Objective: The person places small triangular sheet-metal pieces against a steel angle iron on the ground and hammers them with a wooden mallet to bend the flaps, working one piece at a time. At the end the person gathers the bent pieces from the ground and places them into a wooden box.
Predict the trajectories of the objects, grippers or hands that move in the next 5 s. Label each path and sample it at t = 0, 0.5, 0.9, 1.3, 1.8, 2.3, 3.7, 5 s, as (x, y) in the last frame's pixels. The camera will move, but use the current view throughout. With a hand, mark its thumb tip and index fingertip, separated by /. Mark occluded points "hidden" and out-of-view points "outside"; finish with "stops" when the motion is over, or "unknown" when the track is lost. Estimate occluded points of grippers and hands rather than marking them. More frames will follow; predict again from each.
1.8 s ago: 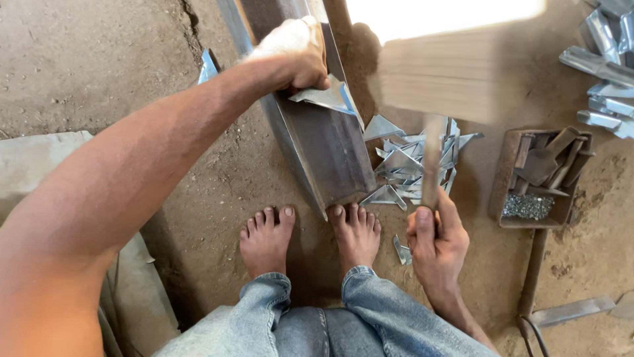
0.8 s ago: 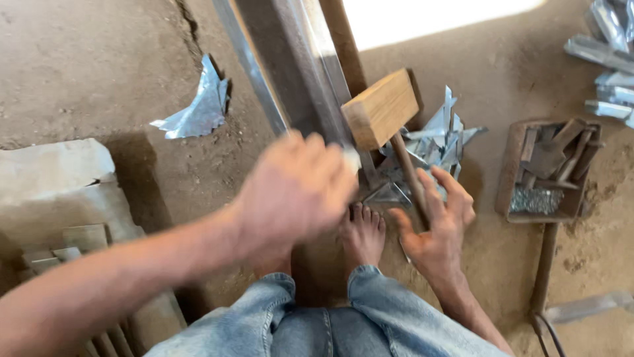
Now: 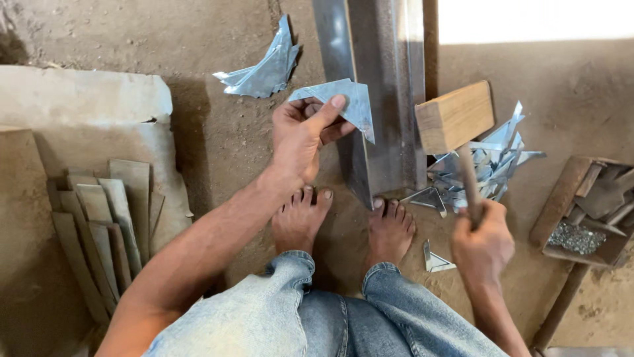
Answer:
wooden mallet: (456, 119) (514, 145) (472, 121) (613, 285) (509, 83) (618, 108) (631, 118) (510, 107)
triangular sheet-metal piece: (345, 101) (346, 99) (347, 102) (347, 101) (347, 101) (352, 100) (351, 105) (409, 100)
left hand: (334, 99)/(329, 102) (330, 95)/(331, 97) (333, 95)/(331, 100) (333, 96)/(332, 99) (334, 95)/(338, 95) (331, 91)/(328, 84) (352, 112)/(333, 88) (381, 137)/(388, 119)
right hand: (464, 208)/(481, 204) (462, 228)/(456, 228) (450, 212)/(452, 217) (491, 269)/(469, 233) (453, 203)/(439, 212) (497, 219)/(470, 218) (482, 216)/(448, 211) (455, 212)/(453, 195)

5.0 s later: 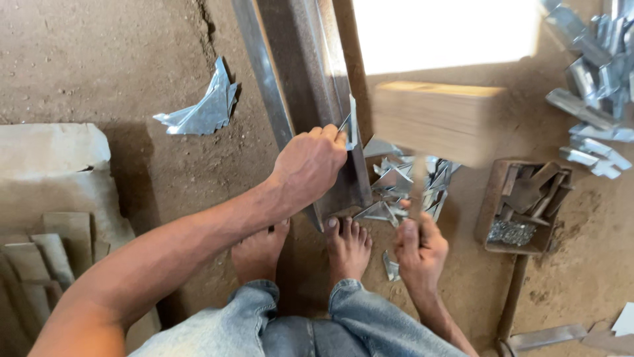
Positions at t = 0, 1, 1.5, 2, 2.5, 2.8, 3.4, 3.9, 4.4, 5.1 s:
wooden mallet: (436, 124) (419, 153) (425, 123) (391, 112) (382, 123) (469, 122) (506, 203) (364, 121) (374, 127) (445, 109)
triangular sheet-metal piece: (203, 111) (247, 136) (272, 150) (286, 157) (291, 158) (290, 154) (292, 155) (294, 153) (297, 145) (347, 124)
left hand: (328, 160)/(333, 142) (245, 106)/(223, 83) (269, 145)/(265, 131) (300, 149)/(293, 142) (292, 155)/(296, 131) (295, 155)/(293, 139) (290, 157)/(289, 138) (291, 157)/(285, 146) (295, 159)/(278, 148) (331, 111)/(333, 105)
right hand: (405, 222)/(402, 206) (395, 235)/(391, 219) (395, 235)/(403, 212) (397, 225)/(393, 212) (396, 225)/(402, 220) (435, 242)/(425, 232) (424, 255)/(414, 240) (386, 217)/(380, 225) (391, 229)/(378, 231) (425, 223)/(423, 212)

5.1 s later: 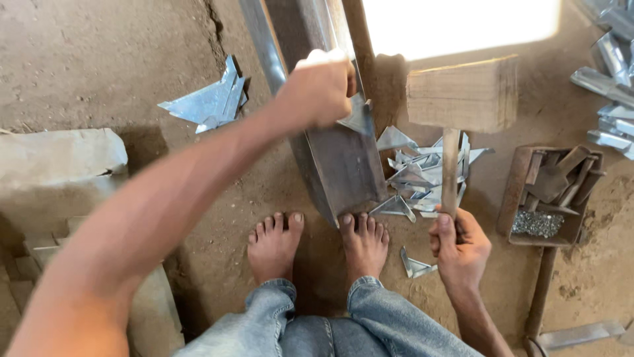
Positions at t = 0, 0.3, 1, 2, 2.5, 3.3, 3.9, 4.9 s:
wooden mallet: (461, 96) (433, 106) (421, 101) (412, 114) (415, 115) (487, 200) (558, 149) (476, 89)
triangular sheet-metal piece: (359, 117) (348, 112) (347, 113) (363, 220) (296, 123) (301, 122) stops
left hand: (342, 105)/(343, 99) (338, 100)/(323, 106) (332, 88)/(328, 88) (338, 237)/(340, 215) (289, 124)/(287, 125) (284, 121)/(288, 122) (287, 120)/(289, 120) (290, 116)/(295, 118)
right hand: (443, 217)/(441, 206) (427, 232)/(433, 207) (423, 228)/(435, 204) (370, 233)/(362, 225) (418, 199)/(435, 187) (433, 244)/(427, 240) (470, 262)/(448, 238) (432, 203)/(412, 216)

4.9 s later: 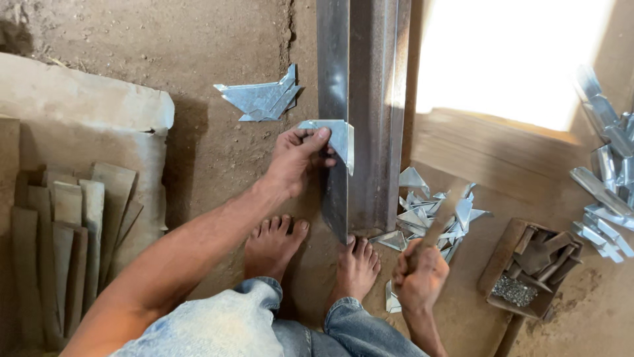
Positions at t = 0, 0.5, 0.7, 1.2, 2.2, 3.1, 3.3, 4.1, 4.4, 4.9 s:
wooden mallet: (495, 159) (490, 204) (554, 183) (478, 158) (447, 165) (526, 232) (458, 212) (425, 162) (505, 181) (531, 194)
triangular sheet-metal piece: (337, 137) (340, 141) (339, 140) (354, 146) (383, 158) hidden hidden hidden hidden hidden
triangular sheet-metal piece: (254, 98) (254, 98) (254, 98) (254, 98) (254, 98) (254, 98) (270, 111) (336, 167) stops
left hand: (326, 132)/(329, 135) (338, 149)/(323, 121) (340, 147)/(320, 121) (381, 158)/(393, 144) (353, 185)/(359, 173) (388, 194)/(414, 180) (277, 87)/(276, 49) (336, 167)/(336, 155) stops
right hand: (429, 247)/(407, 254) (414, 257)/(396, 261) (429, 248)/(402, 250) (429, 253)/(414, 249) (420, 263)/(427, 248) (446, 292)/(459, 277) (414, 280)/(415, 263) (401, 261)/(394, 255) (440, 277)/(424, 262) (458, 294)/(438, 279)

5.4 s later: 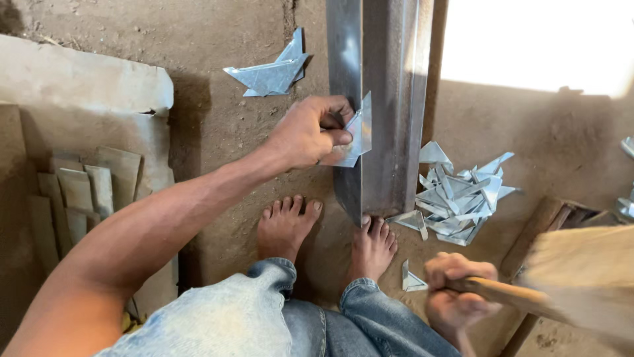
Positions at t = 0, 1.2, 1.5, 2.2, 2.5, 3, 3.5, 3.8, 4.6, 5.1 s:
wooden mallet: (584, 278) (444, 132) (529, 157) (610, 165) (525, 155) (453, 148) (452, 148) (472, 144) (447, 151) (578, 223)
triangular sheet-metal piece: (355, 139) (354, 139) (385, 120) (399, 111) (396, 113) (395, 242) (348, 109) stops
left hand: (349, 140)/(347, 130) (358, 145)/(334, 136) (378, 163)/(366, 147) (398, 100)/(383, 74) (396, 102)/(383, 76) (370, 257)/(375, 245) (334, 110)/(325, 107) (335, 108)/(330, 103) (338, 107)/(330, 104) (341, 107)/(332, 101)
right hand: (475, 285)/(450, 263) (411, 225)/(395, 241) (443, 243)/(428, 245) (472, 251)/(465, 236) (442, 251)/(442, 236) (397, 248)/(405, 233) (417, 226)/(448, 206) (454, 249)/(463, 237) (426, 242)/(429, 244) (440, 243)/(439, 232)

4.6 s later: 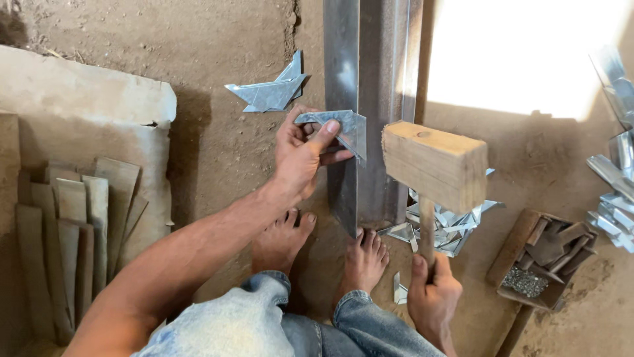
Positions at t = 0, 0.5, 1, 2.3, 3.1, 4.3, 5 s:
wooden mallet: (434, 167) (555, 232) (528, 156) (477, 122) (584, 153) (478, 146) (498, 174)
triangular sheet-metal piece: (345, 129) (346, 128) (345, 129) (351, 126) (348, 124) (393, 138) (394, 139)
left hand: (334, 124)/(326, 121) (336, 124)/(327, 119) (338, 123)/(329, 119) (354, 135)/(331, 109) (353, 135)/(333, 107) (361, 167)/(369, 154) (369, 165)/(372, 151)
right hand: (416, 254)/(420, 256) (431, 253)/(429, 244) (444, 252)/(425, 251) (425, 235)/(402, 236) (451, 237)/(415, 239) (428, 251)/(435, 233) (430, 254)/(438, 238)

